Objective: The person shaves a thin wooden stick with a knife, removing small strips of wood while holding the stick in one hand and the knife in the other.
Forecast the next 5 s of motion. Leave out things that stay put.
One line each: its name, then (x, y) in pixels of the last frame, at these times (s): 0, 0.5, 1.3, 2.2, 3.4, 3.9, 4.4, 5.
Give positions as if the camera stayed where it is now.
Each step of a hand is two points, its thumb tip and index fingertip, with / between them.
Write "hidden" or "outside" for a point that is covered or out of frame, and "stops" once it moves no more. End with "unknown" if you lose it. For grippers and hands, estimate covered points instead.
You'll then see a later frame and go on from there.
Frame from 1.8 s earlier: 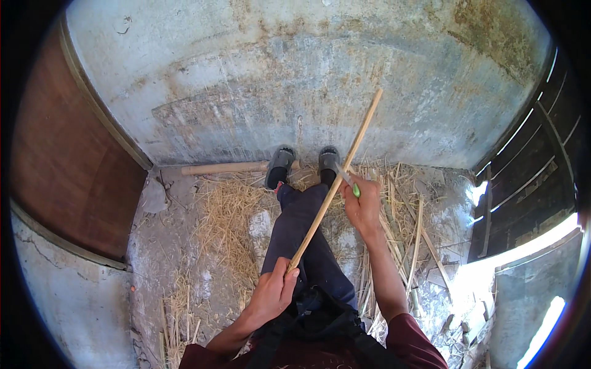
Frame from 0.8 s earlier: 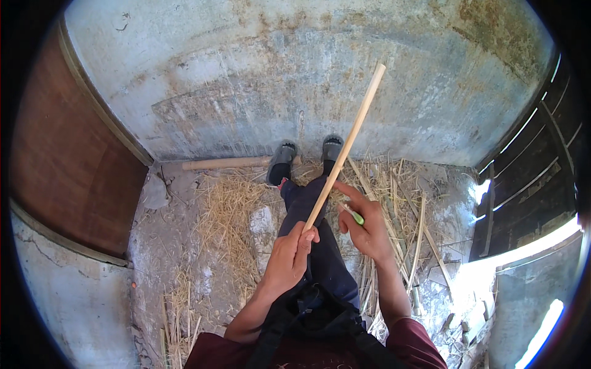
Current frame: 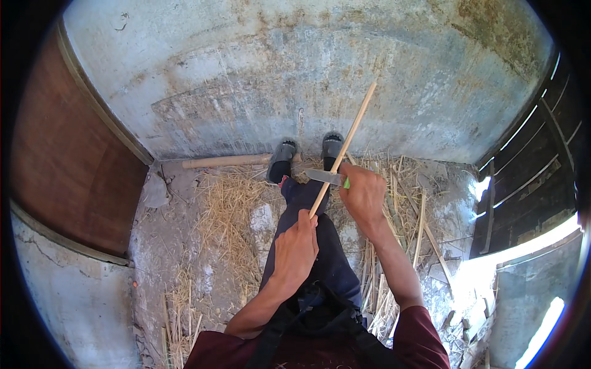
thin wooden stick: (336, 166) (326, 170) (323, 176) (289, 249) (325, 235) (356, 216) (341, 198) (351, 181)
green-handled knife: (334, 179) (341, 160) (330, 153) hidden (392, 197) (408, 185) (401, 186) (337, 212)
left hand: (314, 221)/(306, 223) (307, 225)/(300, 227) (303, 232)/(295, 235) (295, 251)/(293, 256) (315, 246)/(321, 259) (318, 259)/(319, 243) (302, 245)/(304, 253) (314, 238)/(314, 250)
right hand: (343, 184)/(342, 177) (350, 166)/(349, 158) (347, 157)/(344, 148) (363, 273)/(363, 276) (387, 194)/(370, 189) (397, 183)/(387, 183) (390, 190)/(396, 177) (343, 228)/(348, 219)

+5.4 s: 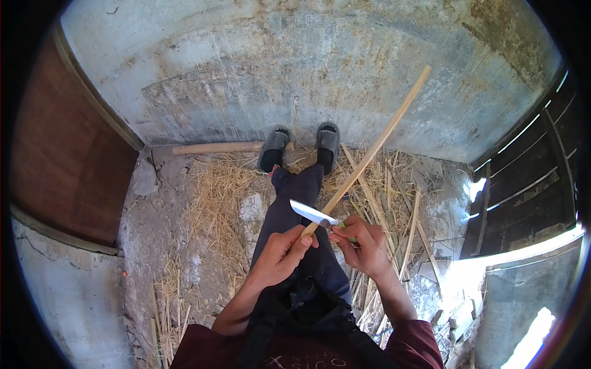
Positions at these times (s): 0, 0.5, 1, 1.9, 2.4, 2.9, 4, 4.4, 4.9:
thin wooden stick: (355, 175) (360, 177) (356, 182) (359, 186) (345, 193) (308, 185) (335, 174) (340, 175) (345, 175)
green-handled knife: (326, 220) (320, 226) (353, 198) (335, 214) (404, 152) (398, 206) (300, 237) stops
left hand: (308, 235)/(313, 246) (310, 238)/(304, 233) (300, 247)/(290, 249) (293, 254)/(283, 256) (283, 259)/(275, 259) (273, 244)/(271, 252) (299, 248)/(303, 247) (298, 248)/(309, 248) (300, 246)/(307, 250)
right hand: (329, 237)/(339, 230) (324, 239)/(334, 235) (354, 208)/(364, 209) (339, 224)/(349, 220) (405, 164)/(409, 174) (390, 205)/(395, 205) (304, 250)/(309, 243) (303, 253)/(306, 250) (304, 250)/(308, 250)

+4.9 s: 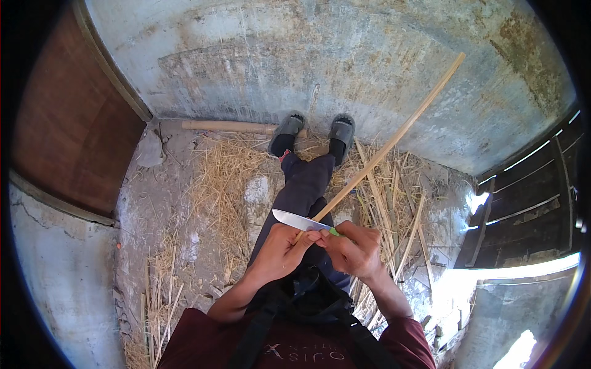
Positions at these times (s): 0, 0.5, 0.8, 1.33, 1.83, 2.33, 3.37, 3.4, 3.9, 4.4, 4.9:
thin wooden stick: (369, 167) (363, 159) (371, 163) (369, 166) (368, 168) (369, 165) (365, 163) (363, 164) (342, 160) (361, 159) (355, 156)
green-handled knife: (316, 227) (346, 206) (322, 226) (355, 200) (323, 221) (321, 222) (335, 202) (360, 190) (376, 177) (325, 218) (345, 190)
left hand: (317, 233)/(322, 238) (314, 228)/(310, 234) (315, 235)/(315, 231) (314, 238)/(304, 241) (319, 235)/(315, 229) (315, 237)/(315, 230) (311, 240)/(305, 237) (309, 243)/(302, 241) (297, 239)/(294, 242) (312, 230)/(314, 236) (304, 235)/(301, 243)
right hand: (320, 238)/(326, 238) (341, 222)/(348, 220) (326, 239)/(332, 236) (356, 212)/(363, 213) (328, 234)/(333, 231) (325, 235)/(330, 230) (356, 208)/(361, 210) (372, 196)/(376, 200) (375, 189)/(382, 187) (330, 227)/(336, 222) (348, 202)/(355, 199)

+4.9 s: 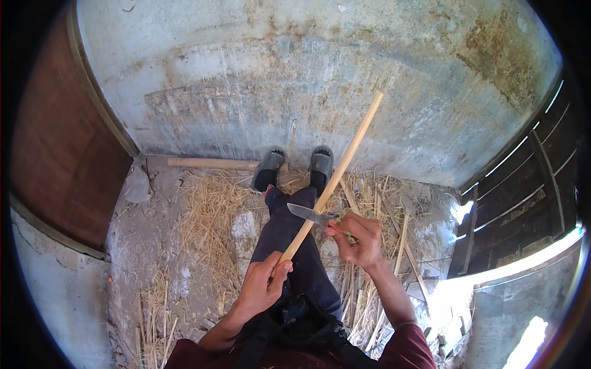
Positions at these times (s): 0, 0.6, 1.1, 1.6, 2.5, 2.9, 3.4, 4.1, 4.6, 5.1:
thin wooden stick: (330, 188) (318, 189) (293, 208) (318, 197) (327, 194) (315, 201) (308, 210) (332, 187) (335, 196) (332, 197)
green-handled knife: (323, 220) (325, 202) (393, 166) (354, 202) (318, 223) (345, 190) (393, 159) (303, 240) (314, 234) (320, 226)
left hand: (289, 263)/(288, 271) (279, 265)/(278, 270) (261, 277)/(261, 282) (284, 259)/(288, 262) (293, 258)/(289, 260) (282, 266)/(279, 269) (271, 277)/(273, 280) (295, 255)/(297, 255) (294, 262)/(289, 266) (290, 264)/(283, 268)
right hand: (327, 230)/(333, 227) (334, 211)/(339, 209) (394, 166)/(398, 169) (353, 211)/(358, 208) (320, 234)/(325, 231) (346, 198)/(350, 198) (394, 162)/(398, 167) (310, 253)/(312, 246) (317, 247)/(320, 240) (321, 238)/(325, 232)

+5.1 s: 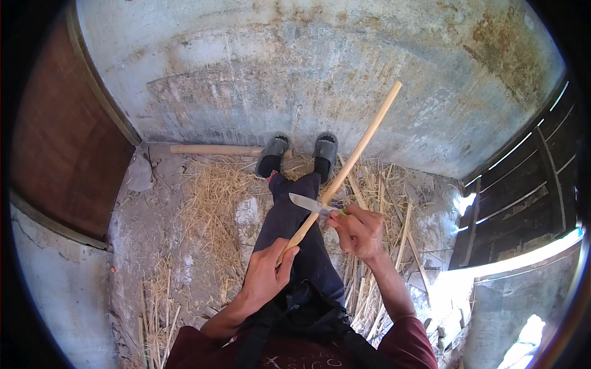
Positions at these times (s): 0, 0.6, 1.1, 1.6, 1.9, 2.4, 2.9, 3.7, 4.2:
thin wooden stick: (338, 181) (324, 187) (303, 190) (309, 186) (317, 199) (331, 206) (334, 200) (361, 189) (363, 188)
green-handled knife: (326, 210) (334, 184) (394, 181) (377, 198) (366, 208) (360, 219) (358, 223) (322, 240) (327, 236)
left hand: (295, 249)/(288, 253) (282, 255)/(276, 255) (271, 254)/(265, 258) (280, 246)/(278, 255) (289, 245)/(294, 258) (291, 243)/(306, 265) (296, 247)/(303, 262) (313, 250)/(315, 257) (314, 247)/(313, 251)
right hand: (327, 223)/(331, 216) (347, 194)/(348, 196) (389, 181)/(394, 181) (377, 209)/(381, 204) (366, 217)/(370, 210) (359, 228)/(364, 221) (356, 232)/(362, 222) (327, 253)/(332, 242) (332, 249)/(335, 246)

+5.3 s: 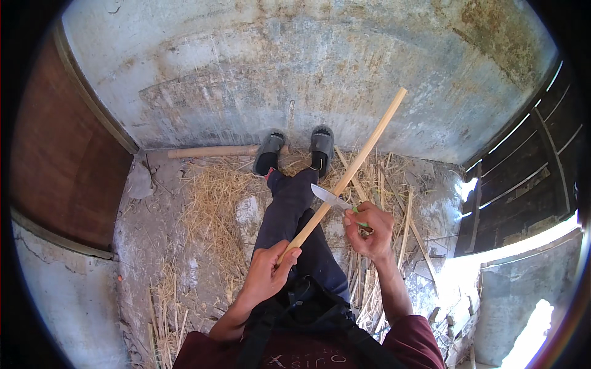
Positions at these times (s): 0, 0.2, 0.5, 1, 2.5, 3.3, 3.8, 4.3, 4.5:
thin wooden stick: (340, 187) (339, 194) (342, 196) (344, 194) (320, 179) (339, 186) (332, 187) (345, 172) (346, 173)
green-handled knife: (344, 206) (370, 187) (355, 192) (354, 181) (384, 184) (353, 208) (352, 211) (332, 221) (326, 227)
left hand: (299, 250)/(291, 262) (297, 254)/(290, 266) (298, 256)/(292, 268) (297, 262)/(288, 275) (286, 242)/(290, 238) (296, 226)/(317, 233) (303, 231)/(317, 230) (309, 234)/(322, 236) (308, 232)/(320, 237)
right hand: (349, 215)/(354, 219) (369, 197)/(374, 201) (362, 201)/(366, 201) (362, 194)/(369, 199) (383, 196)/(387, 190) (354, 218)/(359, 210) (349, 221)/(357, 210) (331, 233)/(341, 222) (326, 238)/(335, 229)

